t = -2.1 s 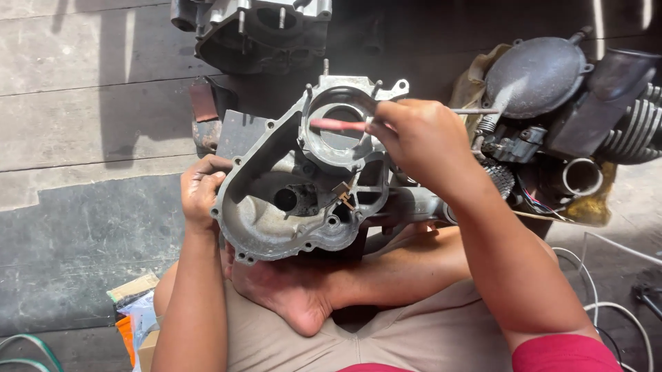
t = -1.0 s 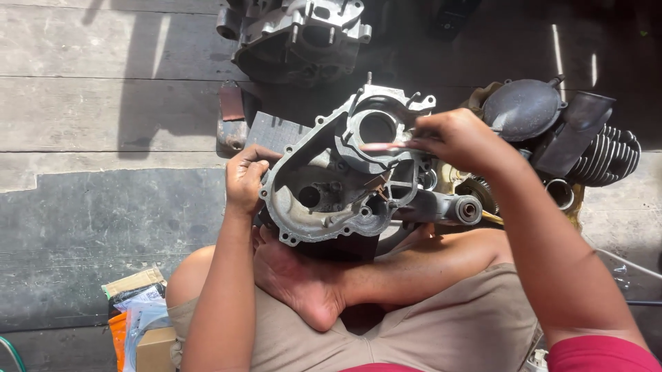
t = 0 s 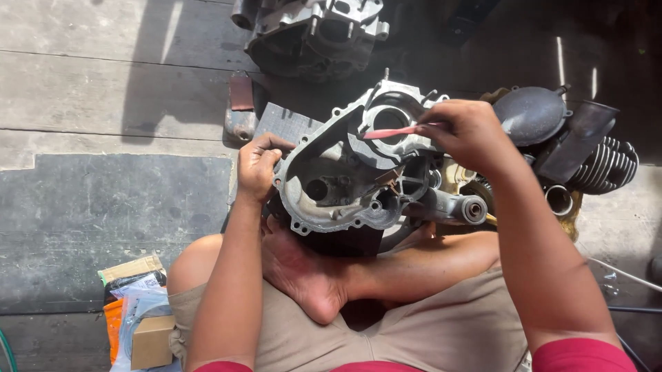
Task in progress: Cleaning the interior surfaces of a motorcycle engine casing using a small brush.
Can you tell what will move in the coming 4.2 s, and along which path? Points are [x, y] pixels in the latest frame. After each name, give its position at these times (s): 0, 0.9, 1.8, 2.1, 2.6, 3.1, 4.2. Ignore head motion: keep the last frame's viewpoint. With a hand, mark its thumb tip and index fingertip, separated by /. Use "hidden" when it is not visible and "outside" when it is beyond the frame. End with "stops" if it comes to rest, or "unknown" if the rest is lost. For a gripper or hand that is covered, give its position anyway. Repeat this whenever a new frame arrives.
aluminium engine casing half with two long studs: [360, 165] [369, 156] [338, 150] stops
small red-handled brush: [396, 132] [460, 202] [288, 190] [264, 161] hidden hidden [282, 188]
left hand: [279, 154]/[295, 150] [279, 150]/[290, 136] [286, 205]/[300, 190] [241, 177]/[243, 161] [274, 182]/[269, 181] [249, 150]/[251, 148] [263, 182]/[265, 191]
right hand: [423, 134]/[424, 132] [474, 214]/[474, 206] [371, 267]/[370, 255] [361, 268]/[360, 256] [354, 265]/[353, 252] [354, 268]/[349, 256] [353, 273]/[348, 258]

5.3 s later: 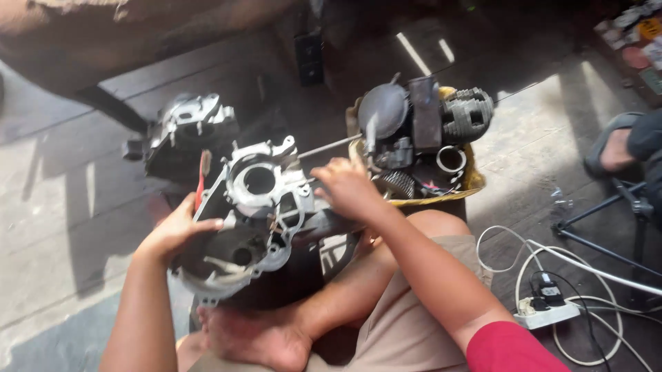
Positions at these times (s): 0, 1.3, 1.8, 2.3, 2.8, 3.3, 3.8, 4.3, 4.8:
aluminium engine casing half with two long studs: [248, 220] [272, 258] [274, 262] [275, 256] [271, 267] [261, 242] [253, 225] stops
small red-handled brush: [201, 184] [216, 233] [219, 237] [223, 228] [208, 238] [197, 207] [192, 187] [200, 178] [152, 191]
left hand: [232, 226]/[212, 212] [226, 281]/[223, 261] [227, 284]/[226, 264] [228, 282]/[226, 258] [218, 288]/[214, 260] [210, 249]/[200, 228] [217, 226]/[199, 220] [220, 216]/[208, 211] [165, 219]/[180, 227]
right hand: [318, 191]/[316, 172] [312, 267]/[299, 241] [301, 267]/[297, 242] [298, 268]/[284, 229] [591, 321]/[614, 313] [345, 243]/[333, 211] [333, 229]/[328, 199] [339, 229]/[331, 199] [341, 231]/[331, 194]

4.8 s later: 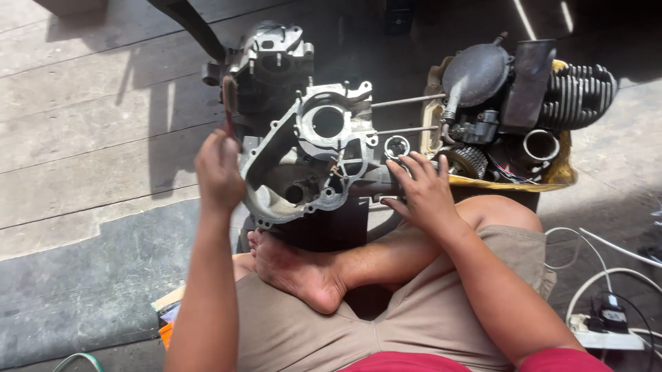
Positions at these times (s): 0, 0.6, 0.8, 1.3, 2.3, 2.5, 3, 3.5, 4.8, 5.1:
small red-handled brush: [229, 112] [332, 229] [322, 213] [306, 156] [291, 169] [285, 174] [310, 163] [322, 151] [291, 167] [283, 179]
left hand: [235, 141]/[244, 153] [356, 248]/[352, 234] [321, 241]/[319, 212] [283, 208]/[253, 180] [276, 206]/[255, 176] [276, 207]/[255, 176] [276, 208]/[253, 178] stops
right hand: [388, 201]/[388, 161] [368, 256]/[357, 244] [358, 234]/[339, 214] [319, 185]/[315, 158] [297, 189]/[292, 176] [287, 187]/[287, 178] [331, 171]/[327, 158] [337, 148]/[344, 146] [312, 185]/[312, 172] [305, 186]/[311, 180]

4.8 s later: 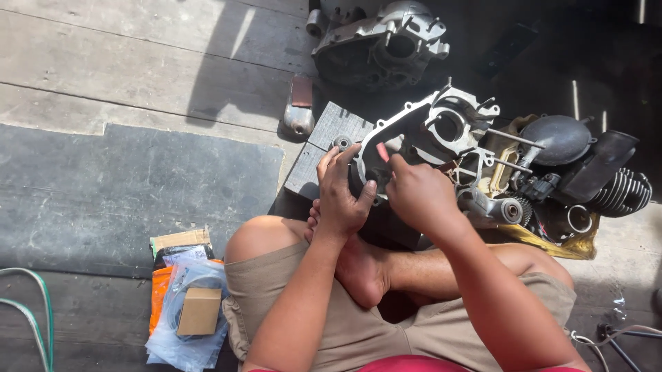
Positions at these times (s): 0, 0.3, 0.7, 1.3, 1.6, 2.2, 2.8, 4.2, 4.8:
small red-handled brush: [385, 155] [376, 163] [388, 159] [387, 195] [381, 198] [415, 166] [405, 207] [446, 219] [441, 247]
left hand: [373, 188]/[359, 150] [374, 188]/[360, 150] [364, 188]/[357, 151] [356, 188]/[357, 153] [352, 185]/[359, 153] [350, 182]/[359, 161] [355, 180]/[358, 163] [386, 223]/[397, 200] [286, 169]/[277, 173]
right hand: [402, 179]/[402, 167] [400, 177]/[402, 174] [399, 184]/[399, 179] [409, 207]/[398, 203] [406, 220]/[395, 212] [436, 172]/[437, 171] [429, 182]/[437, 183] [463, 233]/[460, 230] [455, 257]/[456, 250]

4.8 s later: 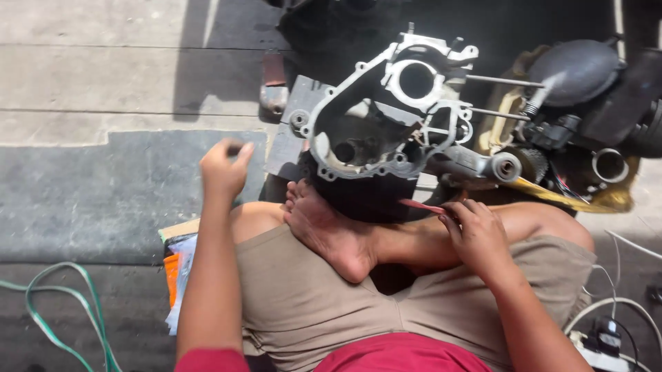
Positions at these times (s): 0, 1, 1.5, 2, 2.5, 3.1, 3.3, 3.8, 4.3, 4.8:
aluminium engine casing half with two long studs: [385, 116] [385, 116] [385, 116] [384, 130] [385, 133] stops
reddish-brown sandpaper piece: [274, 70] [325, 158] [430, 206] hidden hidden hidden hidden hidden hidden hidden
left hand: [250, 145]/[245, 150] [309, 171]/[308, 159] [335, 211]/[330, 194] [302, 144]/[319, 116] [299, 148]/[322, 120] [297, 150]/[320, 123] [296, 150]/[321, 123] [297, 151]/[321, 121] [297, 152]/[319, 121] [300, 153]/[323, 125]
right hand: [442, 218]/[444, 209] [409, 250]/[408, 210] [425, 228]/[427, 204] [356, 207]/[326, 176] [367, 213]/[343, 185] [346, 220]/[336, 188] [328, 210]/[319, 179] [348, 227]/[330, 199] [341, 221]/[318, 192] [339, 219]/[328, 189]

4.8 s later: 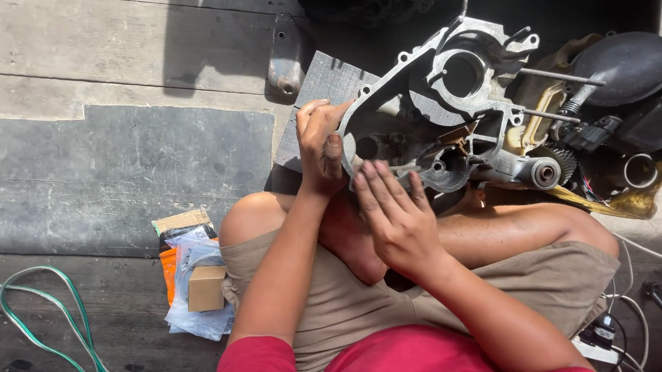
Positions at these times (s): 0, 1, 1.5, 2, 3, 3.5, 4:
reddish-brown sandpaper piece: hidden hidden hidden hidden [401, 176] [449, 176] [421, 177]
left hand: [334, 135]/[359, 100] [337, 137]/[361, 100] [339, 137]/[361, 102] [396, 212]/[408, 193] [362, 152]/[344, 102] [359, 153]/[346, 102] [352, 158]/[338, 106]
right hand: [369, 209]/[360, 176] [425, 206]/[423, 171] [434, 210]/[425, 177] [458, 234]/[451, 209] [406, 207]/[402, 180] [457, 208]/[442, 181] [429, 214]/[410, 181]

